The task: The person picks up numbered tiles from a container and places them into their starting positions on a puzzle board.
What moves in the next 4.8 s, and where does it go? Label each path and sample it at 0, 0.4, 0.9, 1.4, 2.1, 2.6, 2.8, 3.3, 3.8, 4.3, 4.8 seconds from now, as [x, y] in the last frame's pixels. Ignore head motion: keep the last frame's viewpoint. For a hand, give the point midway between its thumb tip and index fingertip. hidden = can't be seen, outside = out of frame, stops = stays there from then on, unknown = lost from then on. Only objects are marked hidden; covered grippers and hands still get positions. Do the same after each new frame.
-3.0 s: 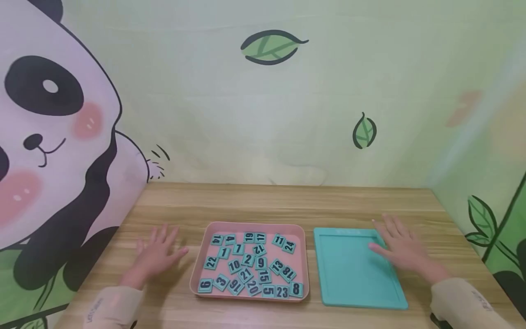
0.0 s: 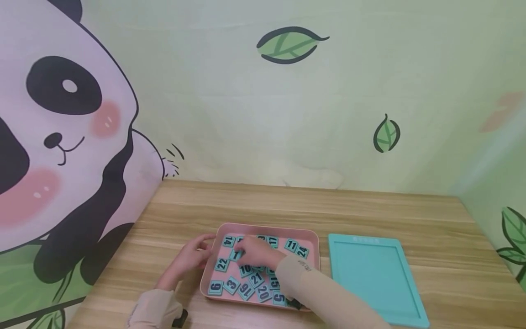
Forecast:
teal number 1 tile: [236, 256] [242, 256] [246, 250] [247, 249] [269, 243] [301, 238] [314, 239] [337, 242] [342, 247] stops
right hand: [234, 250] [239, 250] [243, 243] [244, 242] [265, 235] [296, 232] [307, 233] [329, 234] stops

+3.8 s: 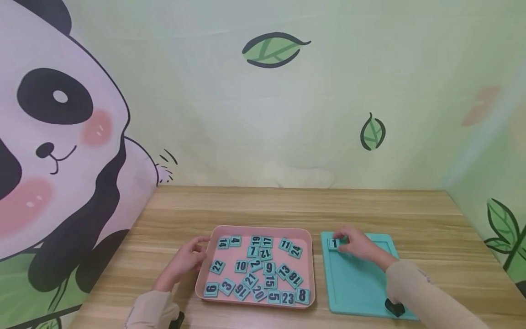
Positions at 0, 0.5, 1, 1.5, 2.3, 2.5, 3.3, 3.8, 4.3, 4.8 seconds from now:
right hand: [326, 237] [325, 238] [323, 235] [300, 232] [259, 256] [253, 257] [249, 259] [253, 257] [246, 258] [250, 257]

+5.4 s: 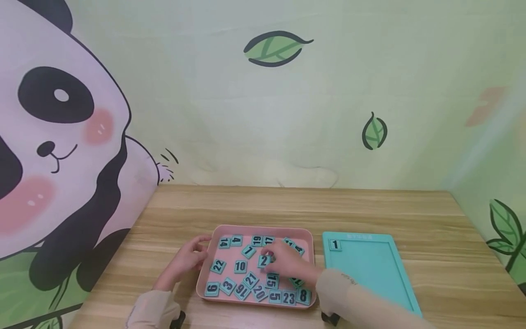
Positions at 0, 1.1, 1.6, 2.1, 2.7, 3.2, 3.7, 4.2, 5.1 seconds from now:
teal number 2 tile: [265, 260] [329, 246] [347, 245] stops
right hand: [258, 255] [319, 240] [336, 238] [337, 238] [329, 233] [303, 238] [281, 248] [250, 261] [224, 275]

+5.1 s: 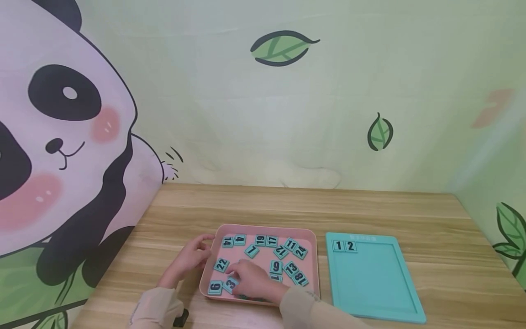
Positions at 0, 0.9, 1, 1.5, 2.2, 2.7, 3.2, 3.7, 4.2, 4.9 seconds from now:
teal number 3 tile: [231, 284] [230, 282] [230, 281] [238, 277] [281, 259] [315, 244] [348, 240] [363, 244] stops
right hand: [227, 274] [230, 271] [231, 271] [237, 269] [277, 252] [308, 238] [338, 233] [352, 237] [352, 239] [328, 228]

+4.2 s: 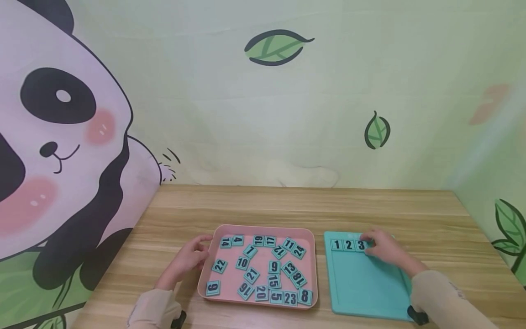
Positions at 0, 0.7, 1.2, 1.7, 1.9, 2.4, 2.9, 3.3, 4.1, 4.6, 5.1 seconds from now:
teal number 4 tile: [238, 240] [238, 240] [238, 240] [238, 240] [238, 240] [239, 249] [239, 251] [234, 255] [232, 258] [232, 258] [241, 251]
right hand: [350, 238] [326, 228] [275, 226] [243, 236] [236, 240] [232, 248] [235, 242] [230, 249] [230, 250] [232, 250] [239, 244]

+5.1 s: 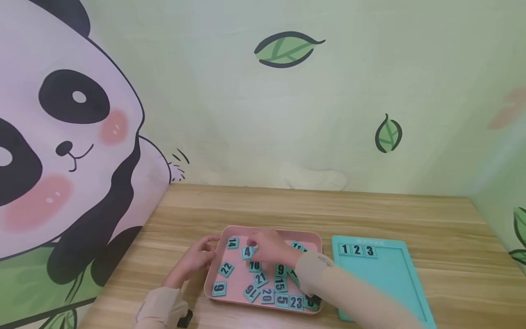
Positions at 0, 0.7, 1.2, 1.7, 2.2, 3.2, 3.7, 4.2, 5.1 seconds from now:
teal number 4 tile: [247, 252] [288, 249] [325, 240] [359, 238] [380, 242] [383, 250] stops
right hand: [246, 245] [284, 242] [319, 234] [350, 232] [370, 237] [372, 243] [350, 234] [320, 234] [295, 237]

